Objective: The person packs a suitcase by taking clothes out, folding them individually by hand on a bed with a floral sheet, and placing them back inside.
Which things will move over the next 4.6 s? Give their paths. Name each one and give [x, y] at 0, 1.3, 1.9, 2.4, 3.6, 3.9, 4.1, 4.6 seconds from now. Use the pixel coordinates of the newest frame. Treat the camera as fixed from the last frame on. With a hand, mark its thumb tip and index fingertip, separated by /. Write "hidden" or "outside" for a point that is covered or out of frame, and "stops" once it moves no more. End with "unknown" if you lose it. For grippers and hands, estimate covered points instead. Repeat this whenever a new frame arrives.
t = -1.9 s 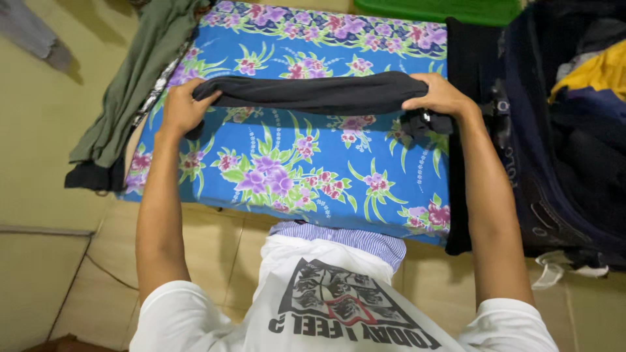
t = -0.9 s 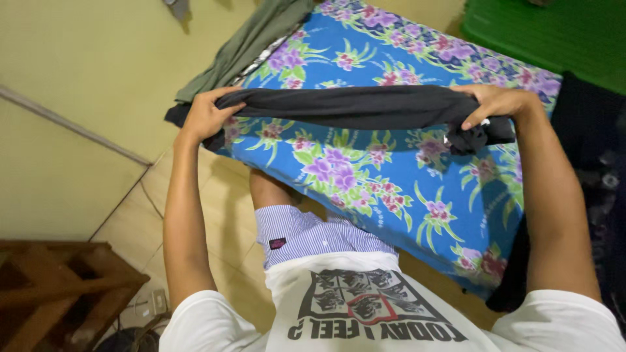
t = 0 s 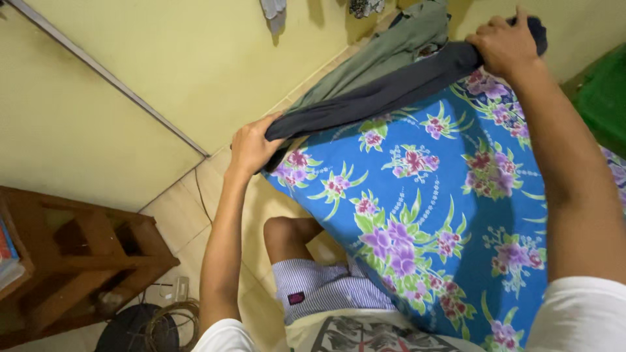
dark gray garment: [381, 95] [352, 63] [348, 66] [345, 65] [339, 75] stops
left hand: [285, 134]/[281, 113] [292, 105]/[277, 89] [296, 114]/[285, 87] [293, 114]/[284, 88] [290, 114]/[270, 89] [289, 116]/[269, 92] [288, 117]/[262, 89] [307, 146]/[293, 116]
right hand: [487, 58]/[471, 44] [403, 8]/outside [394, 15]/outside [408, 10]/outside [369, 50]/[382, 23] [380, 97]/[389, 81] [399, 121]/[406, 107] [446, 184]/[456, 172]

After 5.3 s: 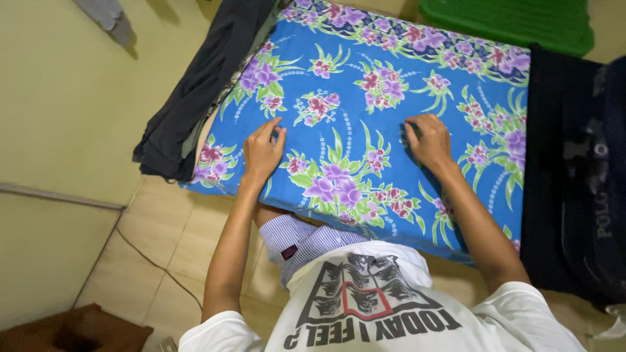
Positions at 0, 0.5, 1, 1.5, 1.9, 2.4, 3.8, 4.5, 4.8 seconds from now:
left hand: [283, 130]/[280, 118] [301, 133]/[301, 130] [328, 126]/[327, 122] [364, 122]/[364, 119] [381, 112]/[380, 109] [433, 91]/[433, 88] outside outside outside
right hand: [406, 127]/[407, 121] [446, 150]/[449, 147] [485, 159]/[490, 156] [507, 169]/[512, 166] [508, 166]/[514, 164] [537, 162]/[547, 155] outside outside outside

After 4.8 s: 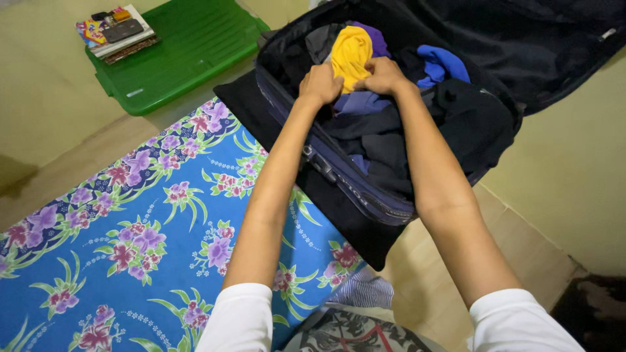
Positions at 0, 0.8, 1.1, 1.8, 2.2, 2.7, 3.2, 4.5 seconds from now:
black shirt with pink and blue print: hidden [397, 47] [394, 60] [389, 56] [376, 53] [341, 50] [327, 59] [356, 64]
left hand: [340, 79]/[331, 71] [340, 82]/[339, 72] [345, 84]/[341, 74] [380, 92]/[370, 60] [377, 83]/[374, 76] [304, 17]/[304, 28] [291, 46]/[260, 30] [318, 69]/[313, 61]
right hand: [359, 87]/[368, 67] [389, 70]/[402, 49] [401, 70]/[401, 63] [406, 27]/[400, 15] [390, 40]/[392, 34] [364, 72]/[377, 48] [356, 87]/[369, 55] [374, 44]/[392, 52]

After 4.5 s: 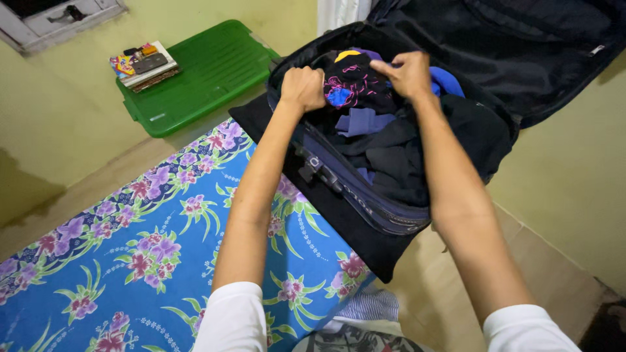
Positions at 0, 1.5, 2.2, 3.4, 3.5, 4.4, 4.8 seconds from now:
black shirt with pink and blue print: [357, 83] [276, 97] [298, 111] [296, 123] [296, 123] [234, 162] [222, 168]
left hand: [320, 89]/[315, 82] [223, 120]/[193, 99] [274, 155]/[258, 87] [282, 170]/[282, 152] [276, 160]/[269, 156] [162, 196]/[162, 182] [163, 212]/[142, 194]
right hand: [374, 64]/[393, 70] [332, 76]/[343, 56] [339, 138]/[320, 101] [329, 116]/[321, 103] [329, 109]/[324, 98] [317, 157]/[296, 132] [292, 141]/[275, 126]

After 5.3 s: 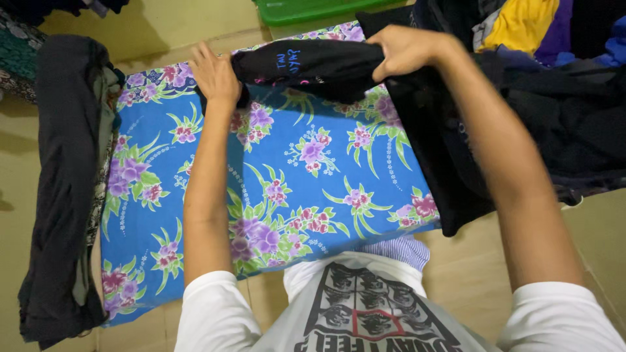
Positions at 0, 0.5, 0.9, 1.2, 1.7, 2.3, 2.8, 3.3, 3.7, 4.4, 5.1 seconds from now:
black shirt with pink and blue print: [308, 66] [278, 97] [277, 109] [267, 114] [267, 120] [268, 115] [257, 127] [262, 132] [266, 137] [230, 126] [190, 129]
left hand: [226, 70]/[225, 60] [204, 69]/[206, 48] [217, 100]/[215, 65] [208, 86]/[186, 88] [213, 99]/[192, 76] [216, 112]/[189, 81] [188, 85]/[162, 69] [176, 86]/[158, 74] [153, 74]/[142, 66] [188, 102]/[178, 93] [146, 116]/[114, 116]
right hand: [379, 81]/[374, 66] [341, 160]/[326, 131] [319, 104]/[319, 93] [300, 97]/[297, 75] [260, 84]/[254, 74] [233, 47]/[227, 38] [198, 54]/[204, 54] [188, 91]/[186, 76] [178, 90]/[172, 82] [142, 48]/[137, 33] [156, 56]/[153, 59]

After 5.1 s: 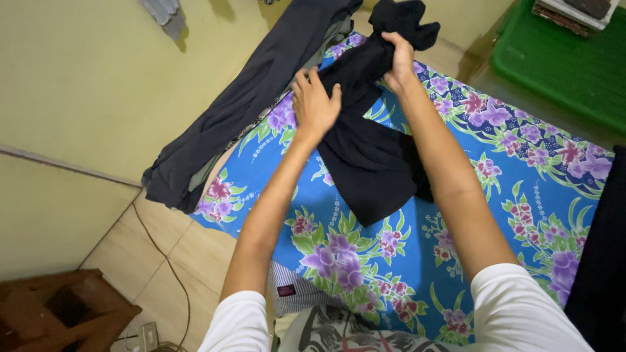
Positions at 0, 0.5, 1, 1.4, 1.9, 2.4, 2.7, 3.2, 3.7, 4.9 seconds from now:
black shirt with pink and blue print: [354, 122] [328, 113] [302, 115] [298, 130] [312, 118] [323, 119] [304, 119] [295, 121] [282, 126] [284, 125]
left hand: [335, 88]/[313, 68] [354, 164]/[363, 137] [293, 167]/[278, 166] [295, 178]/[238, 152] [252, 181]/[246, 144] [314, 172]/[288, 116] [356, 140]/[341, 71] [338, 110]/[329, 97] [325, 112]/[300, 76] [229, 212]/[211, 187]
right hand: [386, 37]/[380, 35] [384, 56]/[382, 52] [375, 47]/[384, 49] [382, 90]/[401, 98] [388, 126]/[391, 101] [413, 112]/[382, 76] [393, 91]/[364, 69] [378, 62]/[375, 57] [358, 40]/[353, 30] [354, 73]/[358, 53]

